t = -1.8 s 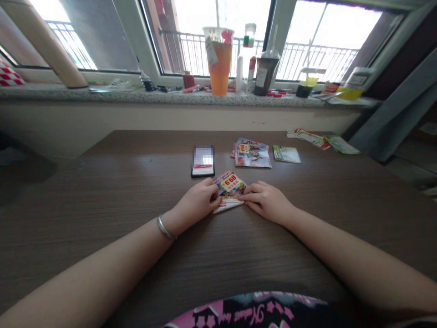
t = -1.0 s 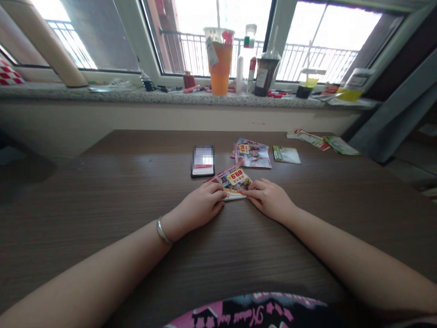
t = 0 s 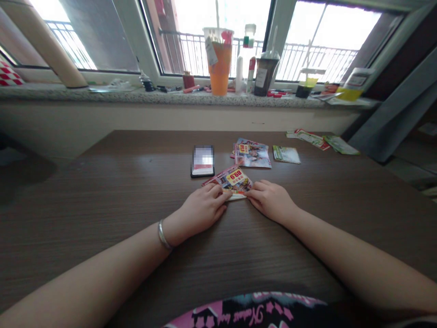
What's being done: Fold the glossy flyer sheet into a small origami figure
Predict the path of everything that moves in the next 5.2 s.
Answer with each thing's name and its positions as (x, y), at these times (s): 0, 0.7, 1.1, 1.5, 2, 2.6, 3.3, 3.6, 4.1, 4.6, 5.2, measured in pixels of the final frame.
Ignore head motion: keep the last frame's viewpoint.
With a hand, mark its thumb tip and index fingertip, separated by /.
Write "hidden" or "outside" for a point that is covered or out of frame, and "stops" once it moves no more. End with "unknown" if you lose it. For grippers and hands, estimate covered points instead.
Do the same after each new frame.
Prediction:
left hand: (228, 206)/(233, 196) (230, 213)/(235, 196) (230, 214)/(236, 198) (231, 216)/(238, 200) (232, 216)/(239, 199) (231, 217)/(237, 202) (231, 218)/(237, 203) (231, 217)/(236, 203) (230, 217)/(236, 203) (231, 216)/(237, 203) (224, 213)/(232, 206)
right hand: (248, 197)/(247, 197) (249, 199)/(246, 197) (248, 200)/(244, 199) (248, 200)/(245, 199) (247, 202)/(235, 199) (255, 196)/(249, 199) (269, 192)/(262, 199) (272, 191)/(267, 199) (260, 196)/(249, 197) (251, 202)/(240, 201) (254, 203)/(242, 202)

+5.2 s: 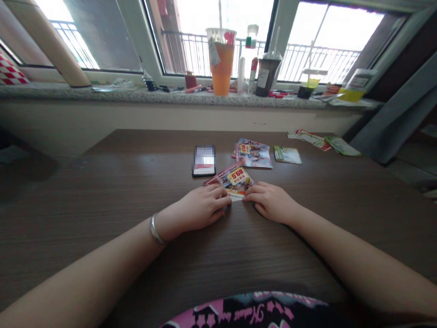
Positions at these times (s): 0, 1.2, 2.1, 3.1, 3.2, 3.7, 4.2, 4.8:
folded glossy flyer sheet: (234, 182) (234, 184) (241, 213) (238, 198) (239, 198) (249, 195) (252, 194) (255, 194)
left hand: (225, 212)/(233, 205) (216, 208)/(222, 205) (227, 216)/(229, 210) (227, 215)/(235, 193) (228, 214)/(233, 197) (231, 225)/(241, 201) (234, 235)/(246, 203) (234, 234)/(248, 207)
right hand: (255, 202)/(243, 202) (256, 202)/(245, 203) (257, 200)/(246, 196) (252, 222)/(242, 216) (253, 220)/(244, 216) (256, 210)/(256, 213) (258, 195)/(258, 196) (260, 193)/(263, 194)

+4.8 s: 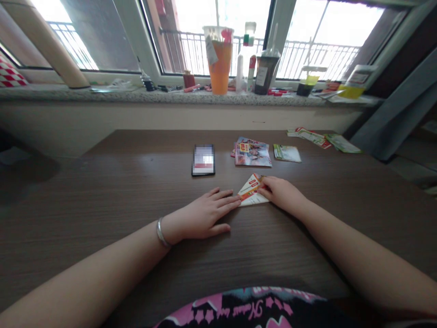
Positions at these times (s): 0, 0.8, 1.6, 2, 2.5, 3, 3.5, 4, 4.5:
folded glossy flyer sheet: (253, 191) (252, 191) (252, 190) (252, 190) (250, 190) (251, 191) (251, 192) (248, 190) (243, 188)
left hand: (231, 230)/(245, 204) (229, 222)/(244, 207) (232, 219)/(245, 207) (233, 219)/(245, 209) (234, 217)/(244, 208) (231, 215)/(241, 211) (226, 213)/(236, 215) (230, 217)/(245, 208) (232, 222)/(240, 215)
right hand: (258, 190)/(261, 191) (256, 192)/(256, 192) (246, 198)/(253, 197) (246, 198)/(252, 197) (244, 198)/(250, 197) (245, 199)/(251, 198) (246, 200)/(252, 199) (245, 199)/(249, 194) (246, 199)/(248, 196)

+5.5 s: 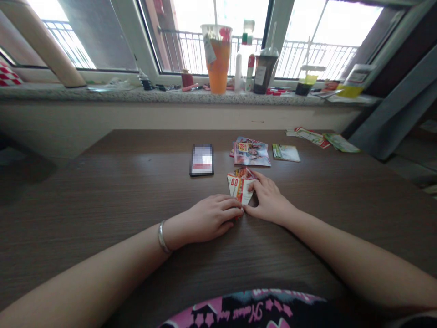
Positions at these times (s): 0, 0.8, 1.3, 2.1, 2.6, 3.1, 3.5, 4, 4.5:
folded glossy flyer sheet: (241, 188) (241, 189) (242, 190) (242, 190) (237, 196) (237, 204) stops
left hand: (234, 225)/(246, 215) (233, 225)/(243, 220) (233, 226)/(243, 221) (234, 227)/(244, 222) (235, 226)/(244, 225) (231, 214)/(237, 192) (229, 213)/(232, 192) (229, 213)/(231, 187) (217, 188)/(221, 176)
right hand: (244, 206)/(249, 192) (250, 194)/(254, 184) (256, 186)/(258, 181) (263, 181)/(261, 179) (248, 190)/(244, 184) (246, 202)/(238, 184) (255, 188)/(248, 178) (253, 203)/(243, 195) (251, 203)/(242, 198)

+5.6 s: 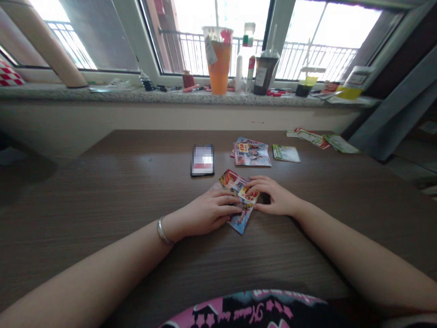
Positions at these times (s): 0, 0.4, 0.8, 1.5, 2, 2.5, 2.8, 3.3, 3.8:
left hand: (230, 217)/(246, 213) (230, 218)/(248, 213) (231, 220)/(247, 212) (233, 223)/(248, 217) (231, 230)/(248, 216) (233, 228)/(247, 212) (232, 228)/(246, 210) (233, 227)/(246, 207) (233, 226)/(240, 197)
right hand: (252, 208)/(247, 197) (252, 207)/(249, 199) (252, 205)/(248, 201) (251, 194)/(252, 192) (253, 187)/(254, 187) (252, 191)/(253, 193) (250, 195)/(251, 198) (250, 194)/(250, 197) (249, 193)/(252, 185)

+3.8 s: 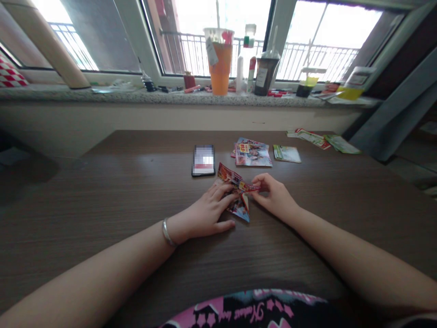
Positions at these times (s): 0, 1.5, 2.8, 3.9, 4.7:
folded glossy flyer sheet: (237, 192) (239, 197) (233, 190) (236, 183) (240, 188)
left hand: (235, 225)/(241, 197) (232, 216)/(241, 179) (234, 195)/(238, 188) (234, 193)/(234, 194) (233, 193)/(231, 195)
right hand: (250, 193)/(253, 186) (247, 195)/(246, 189) (246, 194)/(243, 191) stops

